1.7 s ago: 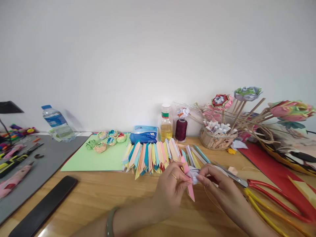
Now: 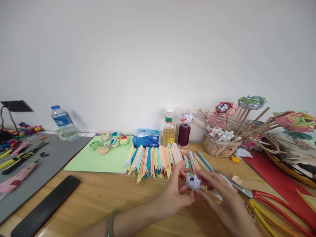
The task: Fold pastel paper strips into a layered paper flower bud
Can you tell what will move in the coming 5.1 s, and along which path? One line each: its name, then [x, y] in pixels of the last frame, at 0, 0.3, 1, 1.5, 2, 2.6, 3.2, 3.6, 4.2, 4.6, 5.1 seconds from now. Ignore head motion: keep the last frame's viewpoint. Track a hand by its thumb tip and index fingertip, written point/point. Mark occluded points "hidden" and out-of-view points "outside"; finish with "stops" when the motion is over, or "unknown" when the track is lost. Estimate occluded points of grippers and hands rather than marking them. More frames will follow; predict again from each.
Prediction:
pink and lavender paper flower bud: [194, 182] [193, 188] [195, 192] [194, 193] [194, 202] [193, 187] [195, 189] [194, 192] [189, 190] [194, 192] [197, 191]
left hand: [201, 201]/[192, 168] [198, 194]/[200, 172] [204, 205]/[196, 170] [199, 214]/[193, 161] [198, 221]/[197, 166] [200, 199]/[203, 181] [198, 195]/[195, 185] [192, 177]/[193, 179] [189, 177]/[191, 184] [196, 185]/[197, 188] [192, 180]/[194, 186]
right hand: [198, 189]/[193, 171] [200, 192]/[189, 174] [204, 202]/[192, 185] [197, 205]/[185, 182] [192, 211]/[183, 203] [198, 198]/[194, 179] [201, 195]/[195, 180] [204, 203]/[192, 186] [205, 204]/[192, 193] [203, 196]/[199, 189] [201, 197]/[198, 183]

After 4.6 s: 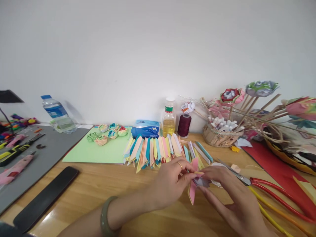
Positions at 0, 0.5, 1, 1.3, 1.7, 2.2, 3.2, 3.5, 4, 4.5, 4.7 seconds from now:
left hand: [197, 174]/[198, 177] [193, 170]/[195, 176] [201, 188]/[191, 171] [206, 196]/[191, 171] [202, 200]/[193, 168] [196, 187]/[202, 171] [196, 180]/[203, 174] [192, 177]/[201, 171] [190, 178]/[200, 171] [192, 178]/[201, 174] [193, 178]/[201, 174]
right hand: [204, 185]/[200, 178] [202, 185]/[200, 173] [200, 184]/[200, 171] [197, 186]/[191, 169] [204, 171]/[201, 162] [202, 177]/[198, 169] [200, 179]/[199, 173] [204, 178]/[201, 174] [205, 177]/[202, 172] [202, 179]/[203, 177] [202, 179]/[203, 177]

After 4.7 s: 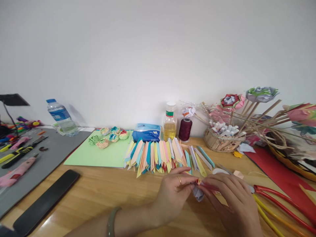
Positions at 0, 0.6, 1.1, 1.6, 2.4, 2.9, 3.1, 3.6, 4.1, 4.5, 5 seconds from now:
pink and lavender paper flower bud: [198, 190] [197, 192] [198, 199] [200, 203] [197, 201] [197, 199] [198, 196] [196, 175] [193, 181] stops
left hand: [193, 184]/[202, 181] [195, 185]/[204, 184] [201, 191]/[202, 189] [204, 191]/[197, 190] [201, 191]/[194, 187] [193, 186]/[197, 191] [192, 180]/[196, 167] [193, 183]/[196, 183] [194, 177]/[188, 178] [192, 175]/[186, 177] [192, 173]/[186, 176]
right hand: [203, 186]/[205, 184] [202, 186]/[200, 184] [202, 192]/[209, 198] [200, 193]/[201, 193] [197, 186]/[202, 196] [202, 191]/[197, 189] [208, 191]/[202, 190] [204, 183]/[204, 181] [197, 181]/[202, 192] [199, 181]/[202, 193] [200, 182]/[204, 193]

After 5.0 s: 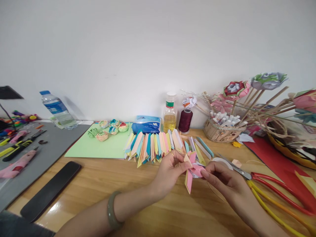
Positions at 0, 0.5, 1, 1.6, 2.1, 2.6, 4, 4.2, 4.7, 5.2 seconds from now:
pink and lavender paper flower bud: [193, 170] [197, 176] [200, 181] [202, 176] [203, 176] [204, 175] [202, 177] [202, 177] [201, 178] [200, 179]
left hand: [193, 162]/[186, 165] [195, 164]/[188, 162] [200, 172]/[195, 168] [199, 176]/[206, 168] [197, 175]/[210, 171] [195, 175]/[210, 174] [199, 182]/[202, 179] [196, 180]/[203, 182] [196, 181]/[200, 182] [196, 180]/[197, 185]
right hand: [201, 170]/[204, 180] [217, 162]/[213, 163] [200, 173]/[198, 168] [208, 176]/[204, 172] [209, 177]/[205, 174] [211, 179]/[208, 180] [212, 186]/[206, 189] [210, 185]/[204, 188] [210, 182]/[206, 188] [211, 183]/[209, 191]

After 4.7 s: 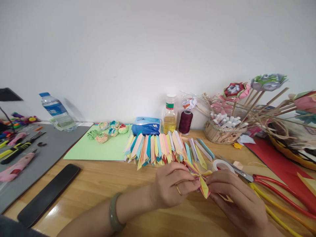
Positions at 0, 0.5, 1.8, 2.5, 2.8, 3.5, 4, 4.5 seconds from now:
pink and lavender paper flower bud: [202, 182] [201, 182] [203, 185] [200, 192] [198, 193] [195, 193] [197, 187] [198, 184]
left hand: [197, 184]/[201, 185] [197, 183]/[198, 188] [201, 186]/[200, 189] [202, 187]/[196, 179] [203, 187]/[195, 182] [201, 187]/[196, 182] [200, 181]/[191, 180] [199, 181]/[194, 185]
right hand: [211, 185]/[208, 192] [212, 186]/[210, 194] [210, 187]/[211, 195] [198, 178]/[203, 183] [197, 180]/[201, 184] [194, 184]/[196, 186] [200, 184]/[195, 177] [202, 182]/[202, 190]

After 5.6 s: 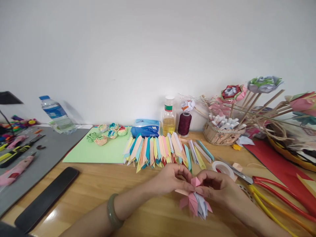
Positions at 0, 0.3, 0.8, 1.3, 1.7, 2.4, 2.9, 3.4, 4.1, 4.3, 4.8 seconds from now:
pink and lavender paper flower bud: [197, 198] [194, 197] [191, 192] [191, 193] [191, 192] [190, 178] [190, 177] [188, 177] [185, 189] [186, 189] [193, 183]
left hand: [199, 192]/[192, 182] [195, 190]/[191, 179] [195, 185]/[189, 177] [192, 184]/[187, 179] [187, 179]/[190, 180] [198, 189]/[199, 162] [192, 168]/[196, 172] [187, 165]/[190, 171] [193, 168]/[192, 182] [192, 168]/[189, 183] [196, 171]/[202, 169]
right hand: [193, 188]/[197, 190] [193, 186]/[194, 187] [190, 181]/[193, 183] [190, 180]/[193, 186] [196, 182]/[192, 183] [195, 173]/[196, 183] [192, 178]/[197, 190] [191, 176]/[199, 189] [191, 189]/[186, 187] [193, 189]/[186, 187] [200, 182]/[196, 178]

